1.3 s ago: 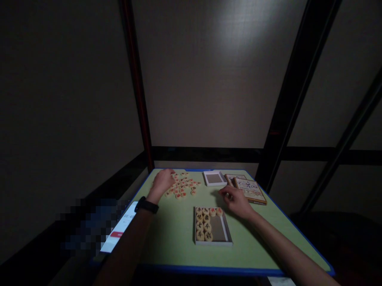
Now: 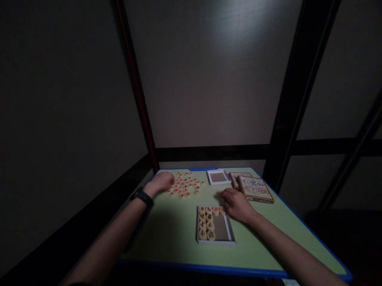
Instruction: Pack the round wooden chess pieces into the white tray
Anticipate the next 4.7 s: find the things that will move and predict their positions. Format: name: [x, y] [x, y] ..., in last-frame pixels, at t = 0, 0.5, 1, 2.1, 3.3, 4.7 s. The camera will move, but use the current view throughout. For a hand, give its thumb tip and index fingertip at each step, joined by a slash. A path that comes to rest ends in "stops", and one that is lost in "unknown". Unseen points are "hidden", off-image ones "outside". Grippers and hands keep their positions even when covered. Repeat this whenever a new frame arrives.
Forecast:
left hand: [168, 186]/[173, 187] [152, 192]/[159, 189] [170, 183]/[173, 184] [189, 179]/[192, 178] [220, 194]/[221, 188] [207, 194]/[209, 187]
right hand: [228, 202]/[219, 200] [228, 202]/[218, 200] [228, 202]/[221, 203] [227, 201]/[218, 199] [222, 195]/[217, 185] [218, 195]/[212, 190]

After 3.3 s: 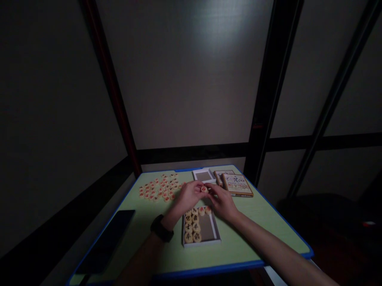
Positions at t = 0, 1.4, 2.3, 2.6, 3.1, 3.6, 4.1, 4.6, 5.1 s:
round wooden chess piece with red character: [204, 189] [199, 193] [205, 214] [204, 217] stops
round wooden chess piece with red character: hidden [193, 192] [191, 190] [194, 192] [196, 193] [195, 195] [198, 195] [202, 207] [203, 212]
left hand: [205, 193]/[206, 187] [193, 195]/[194, 187] [192, 193]/[192, 189] [193, 195]/[193, 190] [196, 197]/[195, 193] [196, 199]/[196, 195] [196, 200]/[197, 197] [205, 215]/[204, 206] [202, 215]/[204, 202]
right hand: [207, 194]/[202, 185] [203, 195]/[198, 190] [207, 213]/[203, 214] [209, 222]/[204, 220] [206, 225]/[205, 231] [204, 218]/[202, 220] [208, 207]/[200, 204] [206, 209]/[196, 206] [203, 212]/[196, 209]

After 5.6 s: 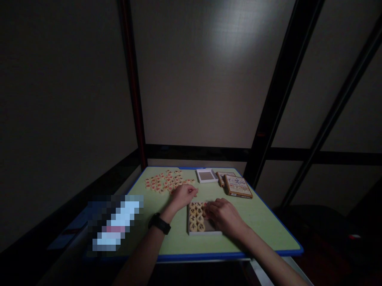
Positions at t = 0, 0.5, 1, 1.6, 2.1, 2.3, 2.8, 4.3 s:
left hand: [197, 189]/[197, 195] [196, 192]/[196, 198] [197, 193]/[196, 199] [191, 189]/[193, 188] [186, 192]/[184, 190] [188, 193]/[188, 189] [189, 193]/[185, 192] [161, 175]/[162, 175]
right hand: [207, 212]/[206, 213] [208, 213]/[207, 213] [207, 211]/[206, 211] [212, 192]/[209, 190] [209, 193]/[206, 193] [209, 194]/[206, 193] [210, 193]/[206, 192] [209, 194]/[206, 197]

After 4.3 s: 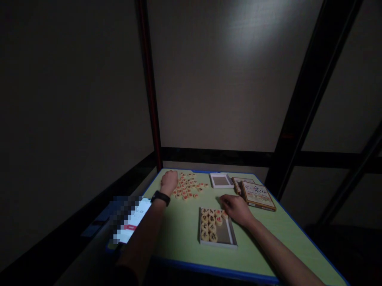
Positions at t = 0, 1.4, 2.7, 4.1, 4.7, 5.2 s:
round wooden chess piece with red character: hidden hidden hidden hidden [216, 189] [224, 194]
left hand: [175, 178]/[175, 177] [178, 174]/[179, 175] [184, 180]/[187, 179] [189, 172]/[189, 171] [215, 191]/[219, 187] [215, 195]/[218, 190]
right hand: [223, 201]/[220, 204] [227, 219]/[216, 209] [226, 218]/[214, 208] [222, 228]/[208, 204] [221, 194]/[219, 187] [223, 197]/[221, 190]

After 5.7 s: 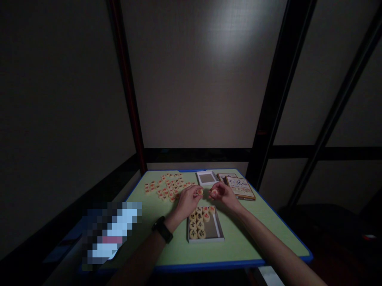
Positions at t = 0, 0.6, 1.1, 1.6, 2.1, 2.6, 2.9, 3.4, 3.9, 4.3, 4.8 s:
round wooden chess piece with red character: [214, 193] [215, 214] hidden hidden hidden [213, 218] [213, 218] hidden hidden hidden hidden
round wooden chess piece with red character: [198, 192] [200, 193] [200, 193] [200, 193] [201, 195] hidden hidden hidden hidden hidden [213, 216]
left hand: [200, 194]/[204, 190] [200, 195]/[204, 191] [200, 196]/[204, 192] [200, 197]/[204, 191] [200, 199]/[205, 194] [208, 213]/[210, 197] [211, 216]/[212, 200] [205, 209]/[208, 203] [200, 201]/[204, 198] [187, 187]/[190, 185] [172, 182]/[173, 185]
right hand: [209, 193]/[211, 191] [213, 215]/[212, 215] [218, 222]/[213, 223] [214, 216]/[212, 217] [216, 215]/[212, 216] [213, 209]/[205, 206] [213, 213]/[208, 210] [215, 217]/[213, 218] [216, 218]/[214, 217] [216, 213]/[213, 211] [211, 191]/[208, 188]

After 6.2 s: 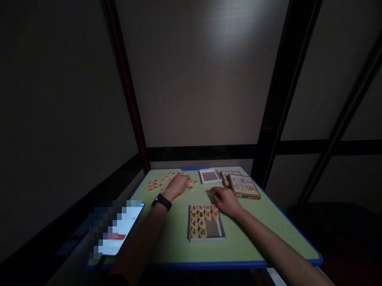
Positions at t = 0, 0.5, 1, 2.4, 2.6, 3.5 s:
round wooden chess piece with red character: hidden [206, 190] hidden [209, 224] stops
round wooden chess piece with red character: hidden hidden [194, 185] [196, 190] [199, 189] [210, 222]
left hand: [187, 185]/[189, 181] [205, 192]/[208, 189] [195, 188]/[196, 184] [199, 192]/[199, 189] [202, 193]/[200, 189] [208, 198]/[205, 201]

